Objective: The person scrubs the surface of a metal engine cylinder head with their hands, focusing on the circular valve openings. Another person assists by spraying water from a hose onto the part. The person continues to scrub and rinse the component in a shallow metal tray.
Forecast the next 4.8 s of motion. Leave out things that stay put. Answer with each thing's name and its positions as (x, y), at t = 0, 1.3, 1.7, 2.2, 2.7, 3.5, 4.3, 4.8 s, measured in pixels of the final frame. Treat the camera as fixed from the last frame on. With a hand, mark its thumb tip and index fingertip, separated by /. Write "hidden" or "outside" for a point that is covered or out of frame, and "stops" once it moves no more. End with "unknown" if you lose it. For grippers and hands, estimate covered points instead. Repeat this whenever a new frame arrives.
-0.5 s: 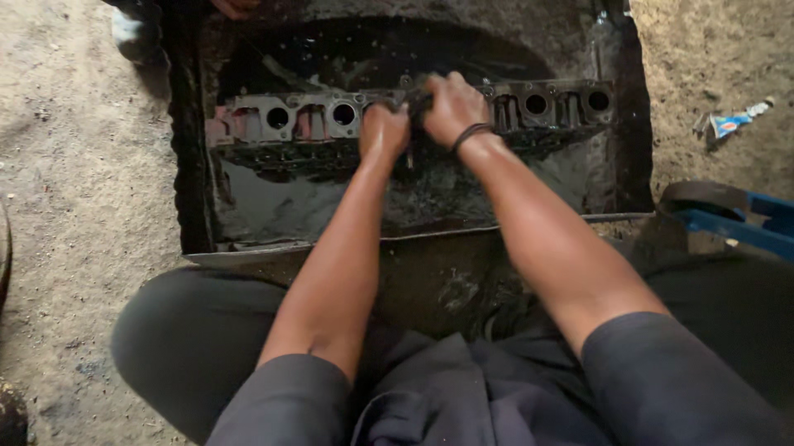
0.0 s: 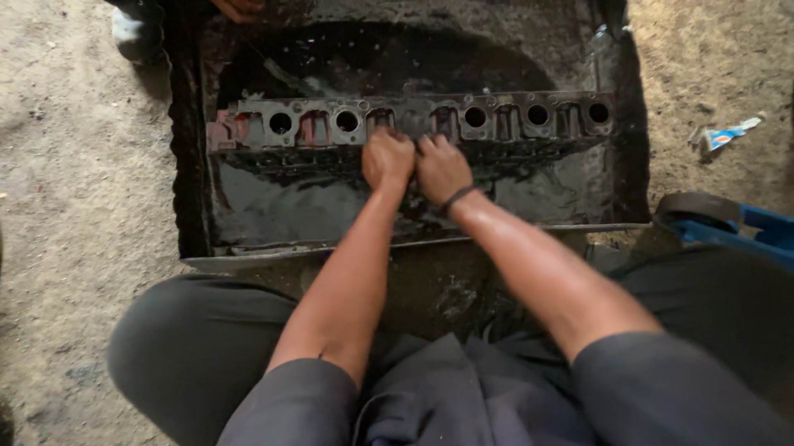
dark wet scrubbing rag: (413, 129) (438, 221) (429, 148) (412, 124) (461, 114) (447, 210) stops
left hand: (394, 131)/(391, 135) (404, 107)/(422, 118) (413, 116)/(421, 111) (403, 109)/(414, 104) (423, 129)/(433, 123) (418, 133)/(418, 141) (426, 114)/(416, 115) (422, 143)/(401, 119)
right hand: (417, 163)/(417, 158) (439, 234)/(436, 227) (436, 127)/(432, 136) (408, 143)/(422, 118) (466, 102)/(467, 86) (429, 176)/(439, 186) (438, 123)/(450, 126) (442, 86)/(457, 89)

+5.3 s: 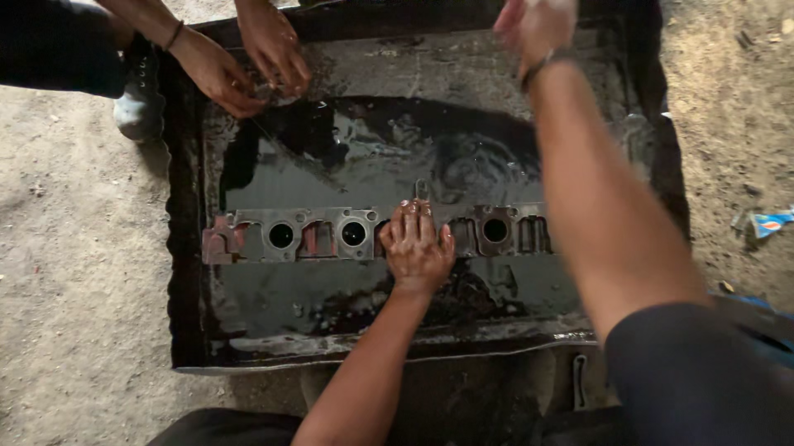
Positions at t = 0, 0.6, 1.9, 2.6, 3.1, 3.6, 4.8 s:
small metal part: hidden hidden (412, 184) hidden hidden (151, 344) hidden
left hand: (445, 225)/(423, 200) (436, 228)/(412, 199) (413, 184)/(401, 179) (377, 68)/(355, 64) unknown
right hand: outside/(511, 15) (563, 197)/(566, 197) (447, 209)/(473, 190) (446, 213)/(472, 197) (446, 202)/(474, 183) (461, 198)/(483, 183) (453, 202)/(477, 172)

